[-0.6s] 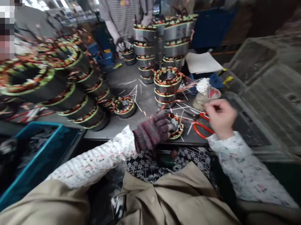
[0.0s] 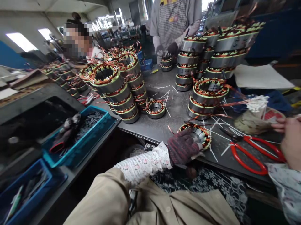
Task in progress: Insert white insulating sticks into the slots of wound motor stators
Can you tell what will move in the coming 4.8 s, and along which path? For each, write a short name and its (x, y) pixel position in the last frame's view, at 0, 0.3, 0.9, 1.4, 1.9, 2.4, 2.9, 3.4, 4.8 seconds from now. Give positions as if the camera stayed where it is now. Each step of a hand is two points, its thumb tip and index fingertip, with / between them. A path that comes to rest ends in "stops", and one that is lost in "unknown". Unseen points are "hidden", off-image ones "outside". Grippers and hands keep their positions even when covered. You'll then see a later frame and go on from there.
white insulating stick: hidden hidden (216, 159) (209, 150) (207, 149) (219, 151) (219, 147) (205, 153) hidden

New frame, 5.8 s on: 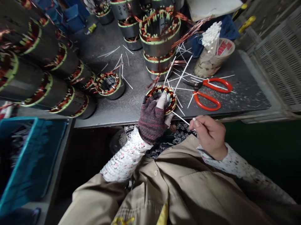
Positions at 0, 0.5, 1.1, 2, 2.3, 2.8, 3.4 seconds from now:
red-handled scissors: (205, 90) (205, 90) (205, 90) (205, 90) (204, 93) (195, 103) (197, 113)
white insulating stick: (181, 119) (173, 110) (173, 111) (180, 106) hidden hidden hidden
left hand: (173, 113)/(168, 94) (169, 112)/(165, 93) (170, 112)/(173, 106) (175, 116)/(171, 115) (175, 119)/(171, 106) (167, 122)/(162, 113) (167, 123)/(162, 114)
right hand: (195, 122)/(192, 130) (175, 108)/(174, 114) (173, 109)/(178, 116) (189, 92)/(193, 105) (197, 99)/(198, 96) (187, 103)/(185, 92) (194, 112)/(186, 105)

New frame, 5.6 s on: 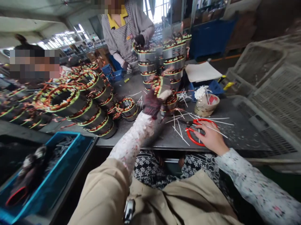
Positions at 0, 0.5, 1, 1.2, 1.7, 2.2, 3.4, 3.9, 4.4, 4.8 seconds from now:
copper-wound motor stator: (161, 87) (160, 132) (161, 131) (161, 131) (161, 132) (161, 132) (161, 131) (162, 132) (164, 133) (165, 132)
white insulating stick: hidden (208, 97) (194, 121) (184, 133) (177, 145) (172, 138) (173, 140) (174, 139) hidden hidden
left hand: (166, 92)/(165, 92) (170, 139)/(168, 133) (185, 171)/(186, 162) (173, 139)/(168, 132) (171, 141)/(168, 129) (168, 137)/(169, 134) (170, 138)/(172, 135) (170, 138)/(171, 133) (175, 144)/(166, 126) (163, 142)/(169, 136)
right hand: (194, 130)/(195, 128) (205, 107)/(210, 102) (189, 128)/(185, 125) (184, 148)/(181, 147) (185, 147)/(186, 157) (172, 136)/(172, 140) (185, 134)/(190, 147) (178, 143)/(182, 153) (175, 118)/(174, 129) (169, 144)/(170, 143)

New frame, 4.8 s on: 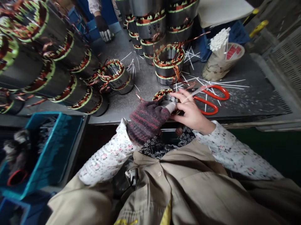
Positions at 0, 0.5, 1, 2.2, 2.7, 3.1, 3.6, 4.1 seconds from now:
white insulating stick: hidden hidden (197, 88) (175, 112) (176, 113) (182, 114) hidden hidden
left hand: (164, 114)/(171, 107) (162, 115)/(171, 115) (173, 116)/(172, 110) (172, 112)/(175, 107) (172, 113)/(176, 109) (172, 112)/(174, 109) (181, 116)/(180, 114) (164, 113)/(164, 110)
right hand: (170, 116)/(171, 115) (205, 83)/(206, 87) (209, 93)/(204, 93) (177, 111)/(180, 118) (176, 112)/(180, 118) (184, 117)/(185, 127) (184, 86)/(183, 100) (177, 117)/(170, 116)

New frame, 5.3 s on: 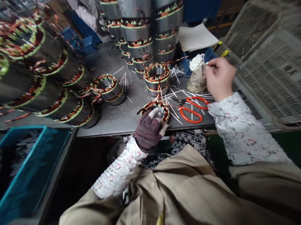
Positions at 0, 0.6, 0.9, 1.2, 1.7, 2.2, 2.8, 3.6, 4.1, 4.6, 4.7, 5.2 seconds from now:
red-handled scissors: (188, 107) (188, 107) (188, 107) (188, 107) (188, 107) (188, 107) (188, 107) (188, 107) (188, 107) (188, 107) (187, 106) (191, 117)
white insulating stick: (204, 65) (173, 129) (171, 125) (176, 128) (172, 128) (175, 130) (174, 126) (166, 124) (171, 129) (179, 136) (180, 137) (163, 137)
left hand: (166, 124)/(162, 121) (166, 124)/(164, 110) (165, 125)/(161, 108) (166, 124)/(162, 107) (166, 125)/(162, 108) (165, 125)/(162, 108) (162, 123)/(165, 118) (164, 124)/(168, 120) (159, 120)/(163, 109) unknown
right hand: (204, 67)/(203, 69) (185, 135)/(183, 143) (177, 122)/(174, 130) (187, 131)/(187, 142) (181, 123)/(180, 134) (198, 122)/(182, 133) (174, 125)/(171, 126) (166, 125)/(173, 133) (183, 132)/(188, 145) (178, 105)/(180, 110) (186, 111)/(187, 109) (187, 115)/(183, 107)

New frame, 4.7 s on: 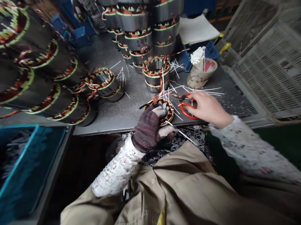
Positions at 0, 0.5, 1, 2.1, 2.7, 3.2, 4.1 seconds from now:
copper-wound motor stator: (159, 112) (158, 114) (157, 115) (87, 74) (92, 68) stops
copper-wound motor stator: (157, 71) (157, 71) (157, 71) (157, 71) (157, 66) (153, 79) (154, 114)
red-handled scissors: (187, 102) (191, 113) (191, 121) (187, 104) (190, 101) (194, 101) (189, 102)
white insulating stick: (181, 133) (163, 134) (162, 136) hidden hidden hidden hidden
left hand: (171, 125)/(166, 112) (163, 130)/(157, 124) (161, 130)/(155, 124) (91, 73)/(87, 74) (151, 87)/(148, 69) (158, 92)/(156, 88) unknown
right hand: (185, 107)/(187, 105) (186, 111)/(183, 103) (187, 120)/(182, 112) (185, 106)/(182, 99) (186, 104)/(187, 100) (189, 101)/(188, 100) (183, 118)/(179, 112)

